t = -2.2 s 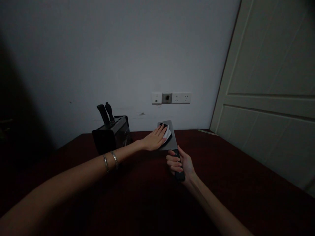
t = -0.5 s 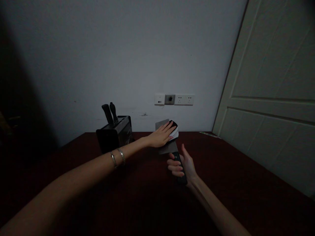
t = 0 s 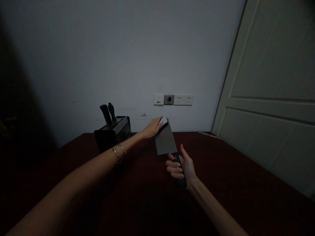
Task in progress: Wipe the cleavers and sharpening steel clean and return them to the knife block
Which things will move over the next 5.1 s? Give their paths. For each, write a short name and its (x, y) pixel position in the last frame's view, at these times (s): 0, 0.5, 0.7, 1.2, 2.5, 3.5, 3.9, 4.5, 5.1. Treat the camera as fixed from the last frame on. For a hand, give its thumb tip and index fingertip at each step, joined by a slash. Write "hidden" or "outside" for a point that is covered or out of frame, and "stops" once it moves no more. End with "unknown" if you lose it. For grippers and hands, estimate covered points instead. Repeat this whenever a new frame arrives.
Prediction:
steel cleaver with black handle: (168, 147) (170, 145) (170, 145) (170, 146) (165, 146) (164, 145) (164, 145) (166, 143) (159, 138)
black and white cloth: (162, 125) (148, 128) (148, 140) (156, 163) (152, 165) (146, 164) (146, 164) (146, 164) hidden
left hand: (162, 124)/(163, 117) (147, 126)/(147, 125) (148, 138)/(149, 136) (156, 167)/(159, 159) (149, 151)/(153, 160) (159, 154)/(165, 159) (162, 149)/(170, 157) (162, 146)/(167, 160) (153, 140)/(157, 150)
right hand: (179, 145)/(175, 159) (178, 145)/(176, 158) (177, 146)/(175, 157) (176, 146)/(175, 158) (166, 147)/(163, 156) (163, 147)/(160, 155) (162, 147)/(162, 158) (171, 147)/(165, 161) (157, 170)/(152, 165)

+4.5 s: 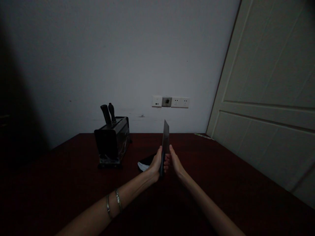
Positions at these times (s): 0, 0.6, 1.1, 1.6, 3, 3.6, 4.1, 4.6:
steel cleaver with black handle: (165, 143) (159, 138) (156, 137) (157, 138) (155, 146) (156, 146) (153, 150) (152, 150)
black and white cloth: (146, 163) hidden hidden (169, 145) (158, 133) (158, 129) (155, 132) (153, 144)
left hand: (161, 146)/(166, 159) (152, 139)/(157, 150) (150, 139)/(152, 148) (150, 141)/(153, 150) (147, 150)/(150, 159) (147, 151)/(150, 161) (144, 154)/(146, 165) (144, 155)/(147, 165)
right hand: (170, 147)/(164, 160) (156, 169)/(152, 164) (150, 168)/(147, 167) (169, 140)/(168, 143) (157, 141)/(151, 136) (157, 135)/(152, 130) (154, 138)/(149, 133) (154, 151)/(146, 145)

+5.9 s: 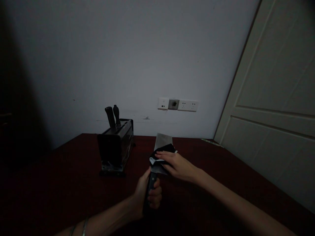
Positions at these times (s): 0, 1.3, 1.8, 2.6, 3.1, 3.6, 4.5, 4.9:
steel cleaver with black handle: (160, 164) (165, 169) (160, 162) (153, 155) (157, 159) (158, 157) (157, 155) (157, 153)
black and white cloth: (162, 155) (162, 136) (158, 158) (162, 159) (160, 156) (161, 157) (162, 157) (164, 150)
left hand: (150, 168)/(155, 185) (152, 171)/(156, 191) (151, 170)/(154, 185) (144, 161)/(148, 176) (148, 165)/(151, 181) (149, 164)/(151, 182) (146, 162)/(151, 182) (147, 161)/(152, 179)
right hand: (164, 163)/(155, 155) (163, 137)/(158, 134) (156, 168)/(147, 162) (163, 167)/(155, 160) (161, 168)/(151, 159) (164, 176)/(153, 167) (163, 177)/(154, 169) (160, 162)/(154, 161)

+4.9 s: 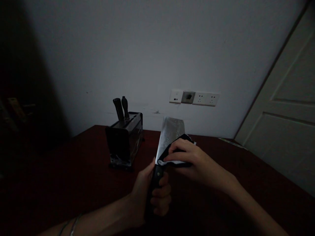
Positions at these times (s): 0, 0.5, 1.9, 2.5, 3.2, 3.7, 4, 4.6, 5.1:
steel cleaver with black handle: (168, 153) (177, 145) (179, 142) (180, 142) (181, 143) (183, 145) (183, 145) (184, 145) (185, 147)
black and white cloth: (177, 151) (184, 143) (186, 141) (186, 141) (191, 142) (190, 144) (193, 145) (191, 145) (195, 145)
left hand: (157, 160)/(161, 184) (168, 152)/(173, 170) (170, 147)/(176, 162) (170, 148)/(177, 162) (172, 150)/(177, 167) (173, 152)/(179, 168) (172, 151)/(179, 169) (173, 151)/(179, 169) (174, 154)/(181, 172)
right hand: (172, 165)/(165, 162) (180, 156)/(170, 155) (184, 151)/(173, 149) (182, 151)/(172, 149) (194, 150)/(179, 151) (186, 154)/(175, 155) (190, 154)/(178, 155) (187, 150)/(180, 144) (188, 152)/(178, 153)

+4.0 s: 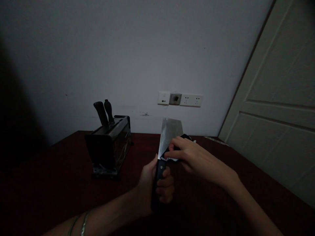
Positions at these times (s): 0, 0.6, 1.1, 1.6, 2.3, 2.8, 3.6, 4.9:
black and white cloth: (178, 148) (175, 149) (179, 149) (180, 148) (182, 150) (183, 151) (183, 152) (184, 156)
left hand: (159, 156)/(164, 175) (159, 156)/(164, 175) (160, 159)/(166, 179) (160, 159)/(165, 178) (160, 159)/(166, 179) stops
right hand: (175, 159)/(164, 161) (172, 155)/(165, 149) (173, 156)/(164, 159) (172, 157)/(161, 160) (174, 160)/(164, 165) (176, 162)/(167, 168) (181, 158)/(167, 164) (187, 158)/(171, 159)

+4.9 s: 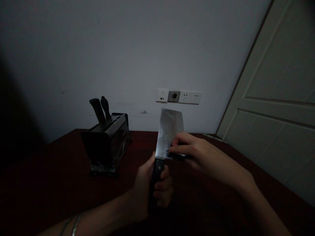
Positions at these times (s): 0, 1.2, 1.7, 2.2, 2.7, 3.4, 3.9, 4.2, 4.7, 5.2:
steel cleaver with black handle: (167, 146) (164, 133) (161, 135) (158, 137) (157, 142) (155, 144) (155, 145) (157, 145) (157, 146) (159, 148)
black and white cloth: (181, 152) (190, 150) (188, 145) (189, 144) (189, 143) (191, 143) (184, 156) (183, 158) (180, 163) (182, 166)
left hand: (157, 155)/(162, 177) (155, 146)/(161, 165) (157, 149)/(163, 159) (163, 150)/(164, 155) (165, 154)/(164, 164) (166, 157)/(161, 161) (169, 161)/(164, 166) (167, 161)/(166, 167) (168, 164)/(166, 168) (170, 168)/(169, 171)
right hand: (184, 155)/(168, 156) (186, 135)/(177, 133) (185, 129)/(180, 129) (186, 128)/(182, 127) (187, 127)/(183, 126) (186, 128)/(183, 126) (170, 147)/(165, 145) (170, 153)/(165, 153) (165, 154)/(160, 155) (165, 157)/(163, 160)

